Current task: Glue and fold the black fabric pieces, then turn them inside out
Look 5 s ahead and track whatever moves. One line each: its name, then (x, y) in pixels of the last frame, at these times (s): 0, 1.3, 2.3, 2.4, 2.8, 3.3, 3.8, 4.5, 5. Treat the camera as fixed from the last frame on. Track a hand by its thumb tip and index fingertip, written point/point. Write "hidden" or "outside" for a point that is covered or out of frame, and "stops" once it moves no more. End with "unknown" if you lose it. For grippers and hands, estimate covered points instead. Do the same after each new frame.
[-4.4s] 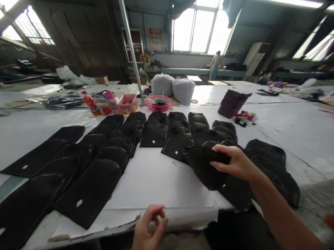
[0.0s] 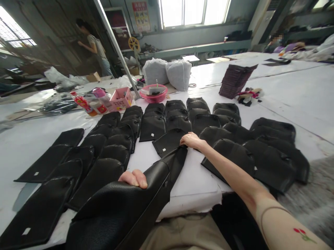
black fabric piece with white sticker: (130, 205) (156, 204) (179, 158) (173, 164) (157, 192) (162, 217) (150, 220) (135, 231) (134, 232)
right hand: (179, 146)/(180, 142) (164, 215)/(164, 206) unknown

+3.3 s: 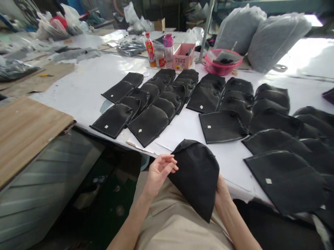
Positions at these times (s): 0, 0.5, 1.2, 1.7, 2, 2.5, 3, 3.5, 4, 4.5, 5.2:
black fabric piece with white sticker: (196, 175) (185, 170) (176, 169) (177, 169) (178, 171) (173, 169) (172, 169) (174, 173) (175, 172) stops
left hand: (171, 163)/(171, 156) (157, 166)/(158, 163) (151, 166)/(150, 165) (152, 165)/(150, 163) (148, 162)/(149, 163) (141, 164)/(144, 164) (141, 163)/(143, 164) (144, 163)/(146, 166) (145, 162)/(148, 166) (147, 161)/(149, 165) (145, 163)/(148, 166)
right hand: (207, 167)/(204, 165) (208, 162)/(205, 158) (196, 155)/(200, 147) (198, 153)/(197, 148) (200, 151)/(199, 156) (201, 149)/(202, 154) (201, 150)/(201, 154) (195, 157)/(197, 158) (193, 157)/(194, 158) (194, 156)/(194, 156) (198, 151)/(202, 154)

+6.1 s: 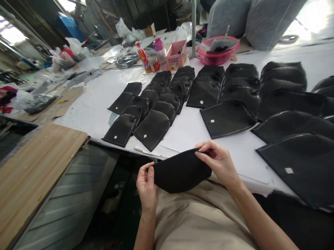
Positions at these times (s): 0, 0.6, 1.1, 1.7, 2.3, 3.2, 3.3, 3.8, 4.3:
black fabric piece with white sticker: (181, 172) (179, 177) (175, 175) (175, 176) (179, 175) stops
left hand: (151, 168)/(153, 166) (173, 170)/(170, 173) (171, 167)/(174, 172) (175, 165)/(174, 171) (175, 167)/(175, 172) (178, 168)/(177, 172) (178, 168)/(177, 172) (175, 167)/(176, 172) (178, 172)/(177, 172)
right hand: (196, 153)/(201, 153) (178, 169)/(184, 168) (177, 170)/(181, 171) (178, 171)/(179, 175) (178, 167)/(179, 165) (181, 168)/(178, 161) (181, 168)/(178, 162) (180, 170)/(181, 170) (179, 166)/(182, 169)

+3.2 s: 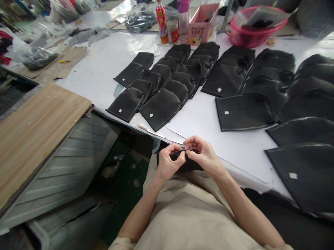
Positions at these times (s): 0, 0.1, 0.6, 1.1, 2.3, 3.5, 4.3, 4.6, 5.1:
black fabric piece with white sticker: (185, 159) (185, 159) (185, 161) (184, 160) (177, 153) (174, 159) (178, 158) stops
left hand: (184, 152)/(182, 156) (184, 152)/(182, 156) (181, 150)/(181, 156) (183, 155)/(181, 156) (161, 148)/(161, 153) (165, 157)/(165, 154) (172, 152)/(170, 155) (172, 151)/(170, 155) (176, 149)/(175, 150)
right hand: (187, 153)/(185, 145) (187, 153)/(185, 146) (186, 155)/(188, 155) (186, 151)/(188, 154) (191, 151)/(193, 152) (182, 148)/(189, 151) (184, 153)/(188, 149) (185, 150)/(189, 150) (186, 147)/(182, 151)

